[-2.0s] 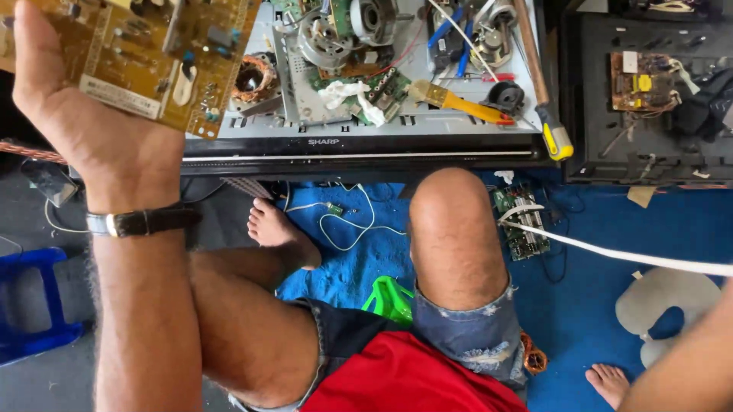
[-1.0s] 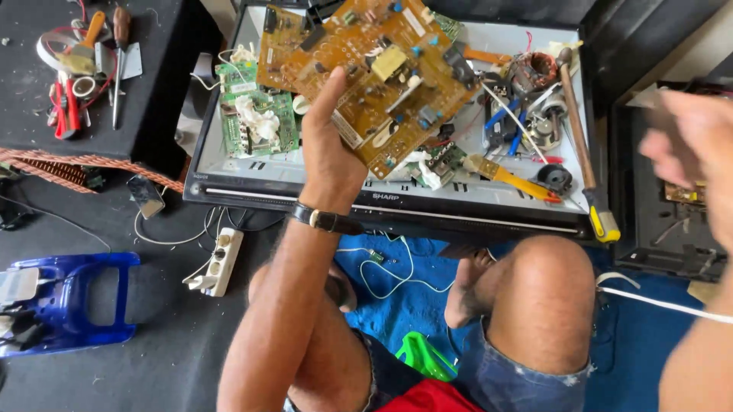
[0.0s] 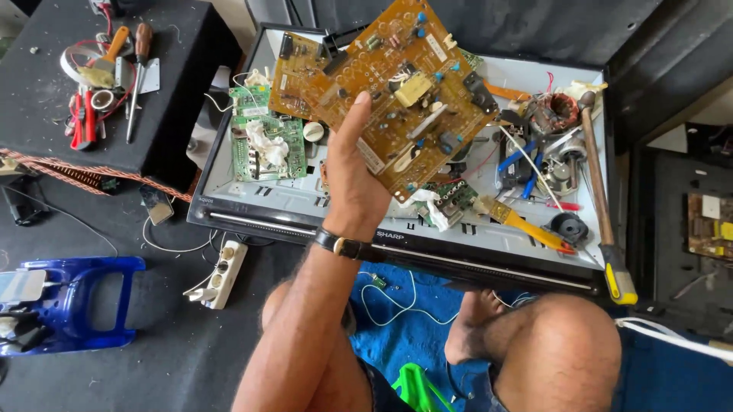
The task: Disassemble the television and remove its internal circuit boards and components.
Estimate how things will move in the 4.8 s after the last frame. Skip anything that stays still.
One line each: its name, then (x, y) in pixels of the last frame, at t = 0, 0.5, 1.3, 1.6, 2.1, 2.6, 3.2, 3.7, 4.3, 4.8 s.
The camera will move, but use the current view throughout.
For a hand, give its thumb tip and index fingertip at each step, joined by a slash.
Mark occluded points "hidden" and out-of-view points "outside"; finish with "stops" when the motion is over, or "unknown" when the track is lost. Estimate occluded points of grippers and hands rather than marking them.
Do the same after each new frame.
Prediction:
large brown circuit board with yellow transformer: (404, 96) (418, 92) (440, 110) (441, 111) (452, 108) (450, 107) stops
small flat metal blade: (490, 149) (464, 172) hidden hidden hidden hidden hidden hidden hidden hidden
left hand: (364, 101)/(379, 95) (375, 97)/(378, 97) (406, 118)/(395, 118) (417, 122)/(395, 114) (422, 110)/(410, 103) (417, 119)/(400, 106) (418, 115)/(396, 110) (414, 118)/(394, 109) (404, 112)/(391, 108) (409, 113)/(393, 114)
right hand: (618, 369)/(579, 344) (476, 181)/(472, 191) (472, 175)/(473, 190) (467, 176)/(471, 194) (481, 173)/(480, 184) (483, 164)/(481, 185) (475, 166)/(471, 188) stops

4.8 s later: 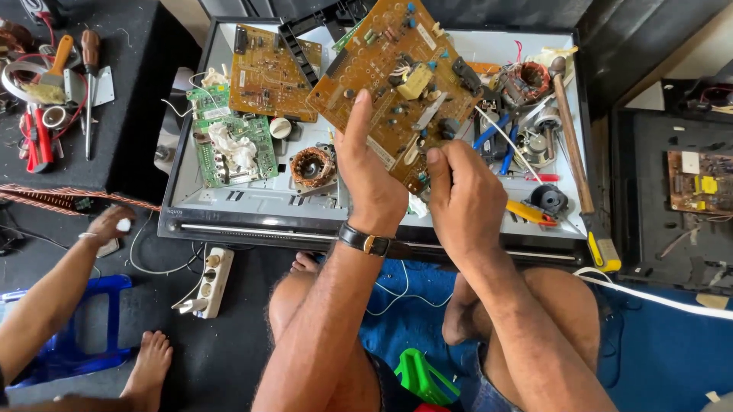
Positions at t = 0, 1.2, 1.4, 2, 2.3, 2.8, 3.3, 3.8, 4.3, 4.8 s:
left hand: (360, 97)/(351, 101) (356, 98)/(357, 88) (367, 100)/(358, 93) (356, 104)/(353, 98) (360, 99)/(359, 97) (357, 100)/(356, 95) (361, 99)/(363, 89) (365, 104)/(366, 90) (373, 102)/(362, 95) (372, 102)/(370, 91)
right hand: (436, 148)/(437, 170) (425, 154)/(428, 177) (434, 155)/(430, 183) (448, 148)/(442, 175) (436, 148)/(441, 169) (430, 154)/(434, 177) (429, 157)/(434, 180) (427, 157)/(435, 183) stops

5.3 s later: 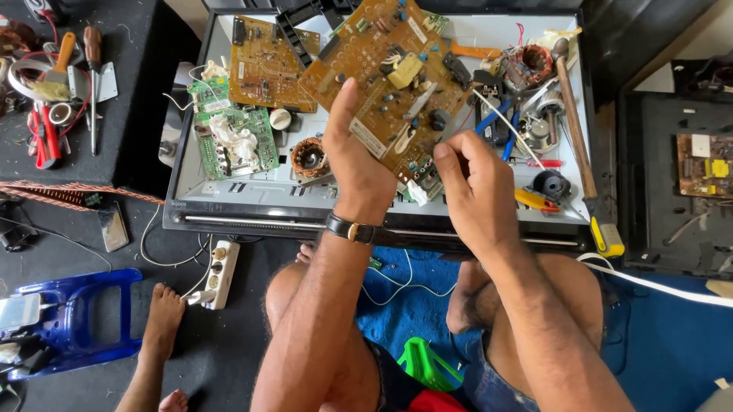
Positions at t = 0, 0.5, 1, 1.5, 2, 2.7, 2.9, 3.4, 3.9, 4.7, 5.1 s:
large brown circuit board with yellow transformer: (392, 80) (382, 81) (392, 80) (396, 81) (401, 80) (403, 80) (401, 81) (398, 80) (406, 85) stops
small flat metal blade: (442, 144) (431, 145) (434, 151) (423, 158) (416, 158) (436, 146) hidden hidden hidden hidden hidden
left hand: (351, 87)/(364, 81) (346, 88)/(356, 84) (354, 91)/(360, 84) (352, 93)/(361, 85) (355, 95)/(359, 88) (358, 103)/(360, 90) (360, 98)/(362, 85) (356, 96)/(363, 84) (360, 100)/(367, 91) (366, 97)/(369, 86) (368, 95)/(368, 85)
right hand: (440, 146)/(444, 167) (434, 151)/(432, 151) (436, 151)/(435, 157) (424, 154)/(423, 168) (429, 155)/(422, 171) (443, 150)/(434, 164) (435, 148)/(437, 160) (428, 153)/(434, 162) (433, 147)/(439, 156) (430, 148)/(433, 162) (436, 147)/(435, 164)

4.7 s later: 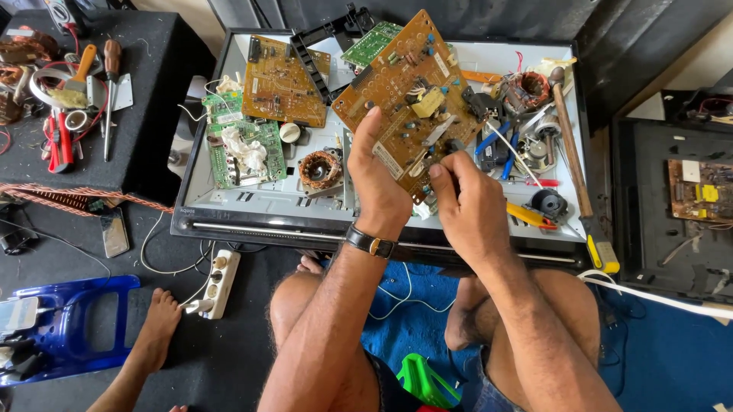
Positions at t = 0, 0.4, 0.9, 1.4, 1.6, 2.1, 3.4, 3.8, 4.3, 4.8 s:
large brown circuit board with yellow transformer: (413, 104) (415, 103) (414, 104) (416, 104) (417, 104) (417, 100) (401, 124) (395, 116) (400, 111) (397, 104)
left hand: (376, 114)/(378, 104) (378, 113)/(377, 103) (377, 111)/(377, 102) (374, 116)/(375, 107) (376, 116)/(375, 106) (373, 110)/(376, 102) (372, 108)/(363, 121) (361, 115)/(352, 126) stops
right hand: (435, 163)/(438, 177) (441, 162)/(439, 179) (439, 164)/(438, 180) (438, 164)/(437, 181) (436, 165)/(437, 181) (434, 166)/(434, 182) (508, 129)/(501, 142) (483, 135)/(479, 153) (479, 131)/(472, 152) (483, 135)/(473, 153)

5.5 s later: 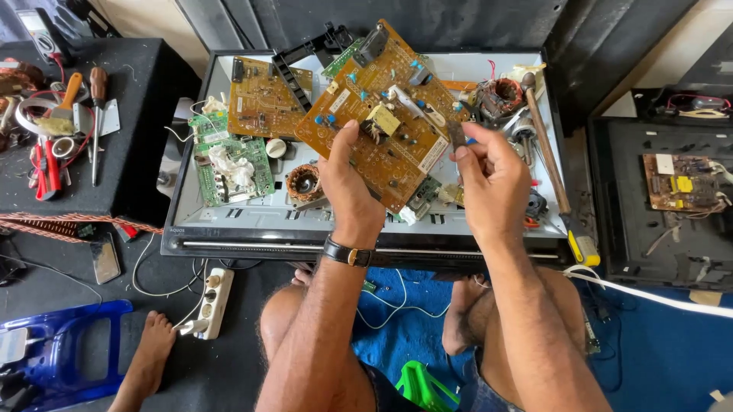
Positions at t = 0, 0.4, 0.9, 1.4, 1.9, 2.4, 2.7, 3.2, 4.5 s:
large brown circuit board with yellow transformer: (384, 117) (378, 121) (372, 123) (376, 124) (382, 124) (383, 124) (383, 124) (379, 124) (379, 132)
small flat metal blade: (458, 137) (453, 140) (447, 143) (446, 147) (451, 148) (455, 144) stops
right hand: (463, 148)/(464, 127) (460, 150)/(459, 128) (456, 153)/(451, 134) (449, 158)/(448, 137) (459, 157)/(455, 142) (460, 156)/(458, 139) (465, 153)/(463, 139) (462, 151)/(457, 138) (468, 151)/(467, 137)

